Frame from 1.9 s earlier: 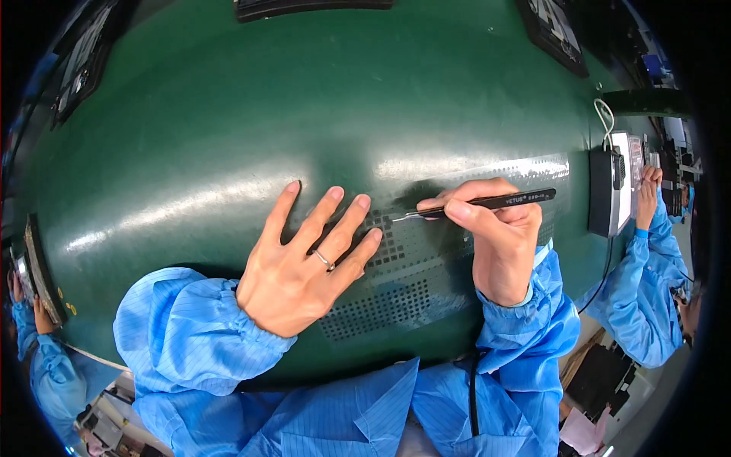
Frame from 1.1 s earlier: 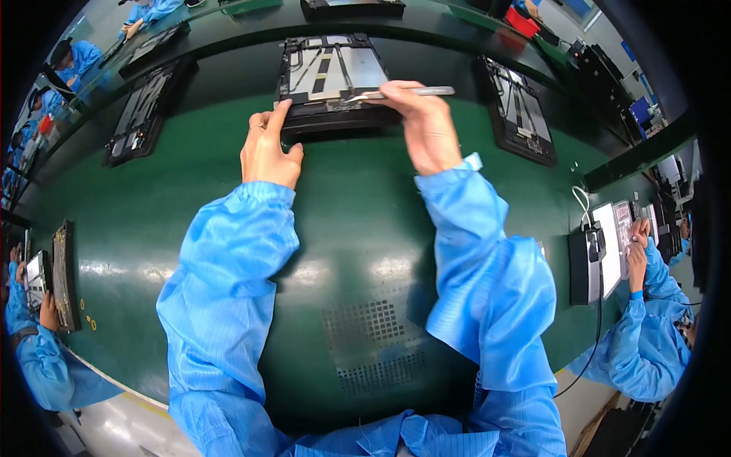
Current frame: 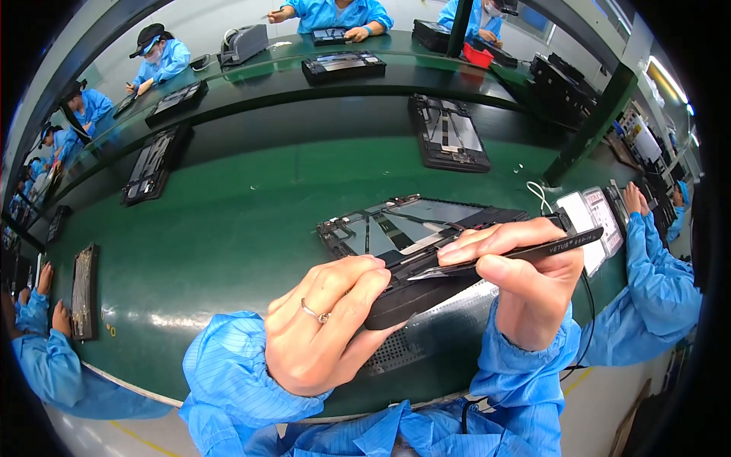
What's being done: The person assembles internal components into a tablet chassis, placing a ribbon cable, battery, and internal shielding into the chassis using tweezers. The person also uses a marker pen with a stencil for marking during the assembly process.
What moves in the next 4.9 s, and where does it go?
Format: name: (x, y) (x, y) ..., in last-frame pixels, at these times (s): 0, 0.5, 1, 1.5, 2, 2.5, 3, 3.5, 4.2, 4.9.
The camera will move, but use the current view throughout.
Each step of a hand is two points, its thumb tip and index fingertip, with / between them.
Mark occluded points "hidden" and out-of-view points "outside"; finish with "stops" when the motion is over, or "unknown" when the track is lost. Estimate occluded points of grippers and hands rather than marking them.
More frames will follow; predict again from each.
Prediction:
black tweezers: (508, 256) (531, 253) (550, 251) (565, 248) (600, 248) (599, 198) (594, 244) (519, 315) (519, 311) (575, 247)
tablet chassis on black tray: (417, 246) (418, 247) (440, 247) (493, 236) (509, 229) (524, 222) (509, 254) (493, 263) (495, 259) (531, 243)
left hand: (378, 320)/(379, 271) (382, 319)/(383, 275) (401, 322)/(406, 276) (451, 308)/(472, 273) (537, 292)/(560, 261) (459, 233)/(472, 200) (469, 286)/(476, 278) (464, 302)/(468, 296) (465, 301)/(468, 296) (478, 297)/(495, 256)

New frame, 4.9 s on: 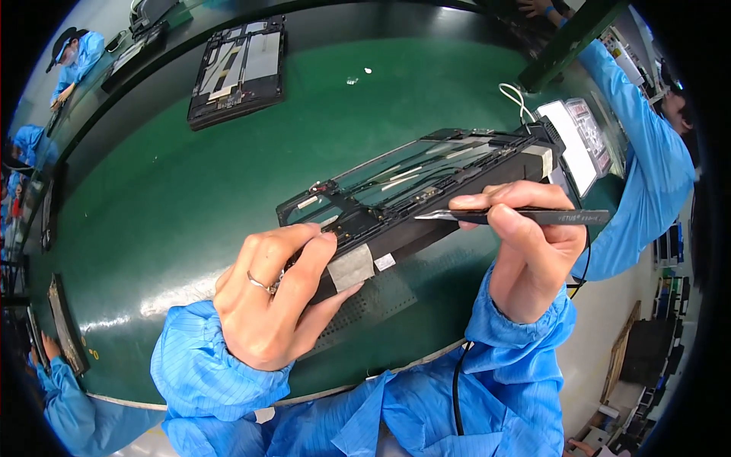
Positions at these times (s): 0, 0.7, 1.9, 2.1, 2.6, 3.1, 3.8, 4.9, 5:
black tweezers: (514, 216) (517, 201) (571, 223) (518, 209) (483, 195) (474, 195) (405, 197) (393, 148) (378, 105)
tablet chassis on black tray: (417, 200) (424, 190) (351, 150) (154, 82) (139, 111) (94, 162) stops
tablet chassis on black tray: (238, 71) (238, 71) (238, 71) (238, 71) (238, 71) (221, 91) hidden (274, 98) (274, 98)
left hand: (330, 288)/(327, 237) (349, 277)/(353, 222) (268, 232)/(265, 161) (109, 135)/(100, 102) (146, 130)/(126, 126) (167, 127)/(153, 118) (307, 188)/(313, 154) (320, 271)/(329, 226) (298, 212)/(296, 168)
right hand: (499, 219)/(499, 198) (498, 201)/(497, 188) (548, 238)/(584, 212) (496, 211)/(511, 179) (465, 194)/(464, 177) (450, 199)/(453, 181) (380, 210)/(378, 198) (388, 147)/(382, 145) (378, 99)/(372, 100)

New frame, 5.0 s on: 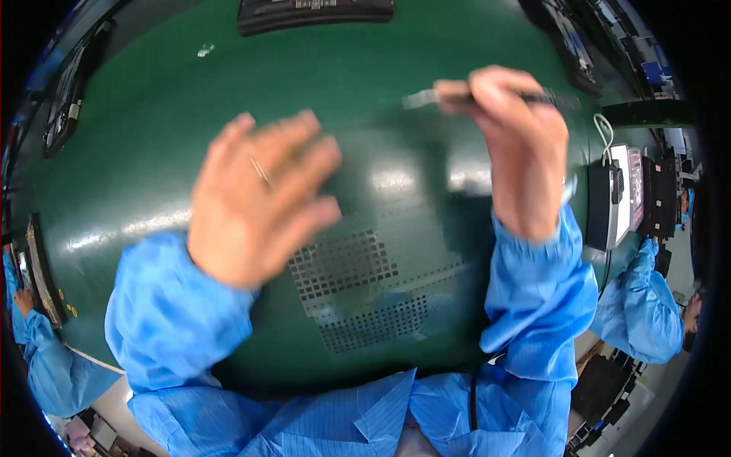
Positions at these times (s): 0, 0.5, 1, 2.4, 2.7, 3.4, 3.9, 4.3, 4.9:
black tweezers: (485, 98) outside (673, 290) (677, 308) (682, 294) (684, 279) (684, 280) (684, 295) (679, 214)
tablet chassis on black tray: (316, 13) outside (690, 280) (679, 323) (681, 310) hidden (686, 283) (673, 256) (647, 205)
left hand: (315, 206)/(324, 145) (277, 24)/outside (509, 322)/(672, 314) (548, 320)/(608, 310) (561, 311)/(616, 297) unknown
right hand: (491, 90)/(476, 83) outside (692, 274)/(690, 249) (669, 314)/(675, 288) (674, 304)/(676, 282) (677, 286)/(679, 269) (678, 285)/(680, 270) (675, 298)/(689, 282) (674, 210)/(678, 201)

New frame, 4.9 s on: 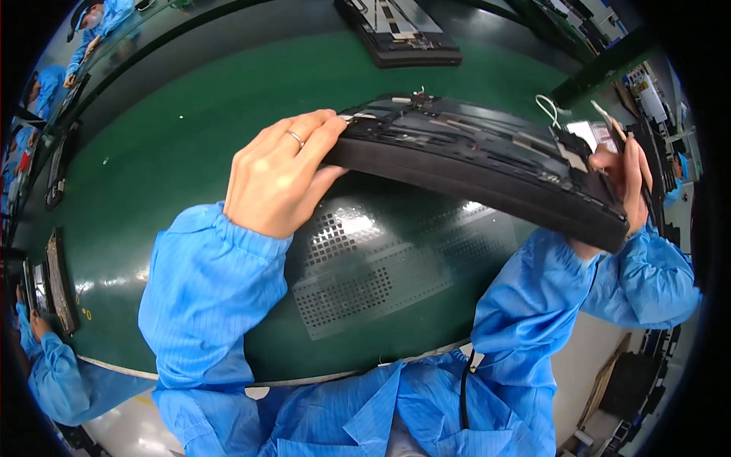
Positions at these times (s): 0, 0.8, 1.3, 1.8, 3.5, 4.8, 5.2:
black tweezers: (634, 160) (493, 287) (472, 280) (482, 271) (553, 213) (539, 235) (521, 225)
tablet chassis on black tray: (480, 160) (430, 187) (433, 191) (435, 186) (452, 186) (135, 54) (146, 77)
left hand: (340, 172)/(347, 115) (389, 256)/(391, 248) (392, 258)/(392, 252) (390, 259)/(393, 248) (392, 247)/(399, 194) (97, 101)/(95, 83) (200, 66)/(182, 59)
right hand: (621, 156)/(627, 139) (477, 297)/(472, 280) (447, 289)/(442, 282) (457, 281)/(453, 277) (543, 208)/(537, 194) (524, 222)/(528, 201) (504, 216)/(507, 194)

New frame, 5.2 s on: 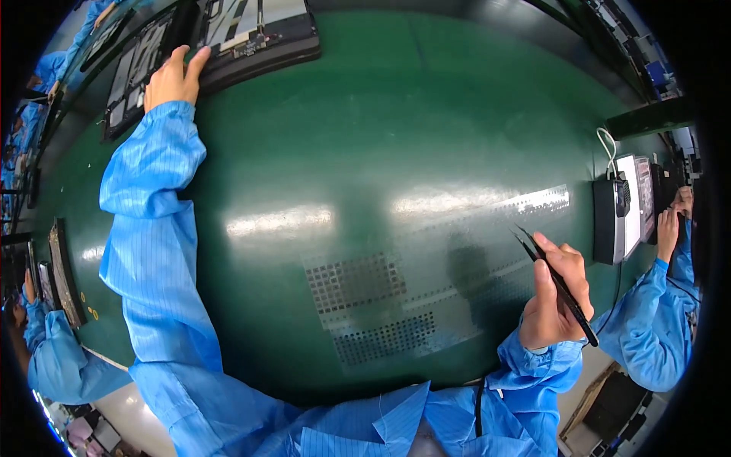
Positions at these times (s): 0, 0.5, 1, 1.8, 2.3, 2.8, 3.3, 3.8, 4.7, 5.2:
black tweezers: (557, 286) (511, 283) (457, 270) (458, 262) (501, 34) (506, 10) (649, 281) (618, 373) (611, 379) (608, 384)
tablet chassis on black tray: (143, 66) (84, 118) stops
tablet chassis on black tray: (257, 37) (257, 37) (257, 37) (257, 37) (257, 37) outside (571, 276) (521, 247) (517, 248) (515, 248)
left hand: (198, 55)/(179, 48) (342, 16)/(333, 0) (374, 132)/(380, 83) (349, 293)/(381, 247) (333, 107)/(307, 53) (341, 68)/(337, 9) (407, 336)/(488, 299) (413, 338)/(481, 308) (408, 338)/(476, 312) (405, 341)/(472, 315)
right hand: (542, 270)/(551, 251) (483, 288)/(492, 269) (420, 277)/(416, 260) (430, 267)/(428, 255) (497, 27)/(487, 21) (507, 5)/outside (661, 280)/(654, 263) (588, 375)/(608, 367) (577, 379)/(601, 369) (574, 383)/(598, 374)

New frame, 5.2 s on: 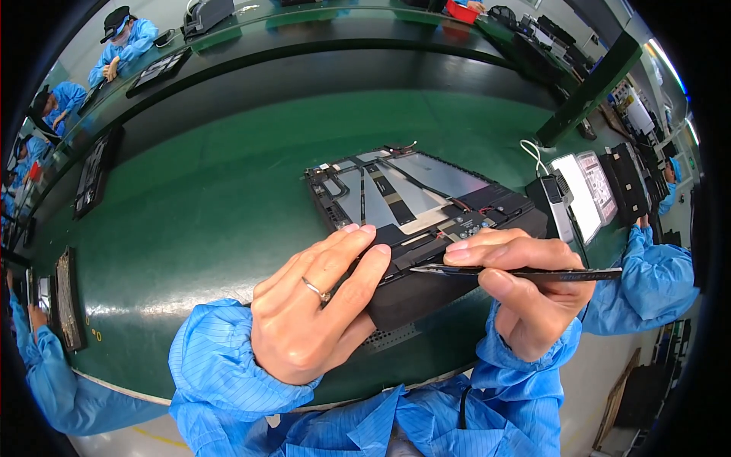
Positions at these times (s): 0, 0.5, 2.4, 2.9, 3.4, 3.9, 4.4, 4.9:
black tweezers: (516, 273) (514, 277) (506, 217) (496, 235) (529, 256) (528, 250) (526, 252) (544, 237)
tablet chassis on black tray: (419, 224) (420, 225) (416, 208) (417, 217) (409, 227) stops
left hand: (352, 301)/(378, 249) (349, 301)/(377, 250) (311, 209)/(315, 172) (335, 253)/(333, 201) (372, 284)/(369, 238) (372, 282)/(370, 236) (369, 287)/(370, 237) (368, 287)/(368, 236)
right hand: (482, 285)/(490, 261) (473, 285)/(485, 265) (472, 176)/(480, 151) (473, 196)/(477, 181) (526, 261)/(517, 246) (504, 264)/(503, 251) (503, 266)/(505, 250) (537, 245)/(535, 215)

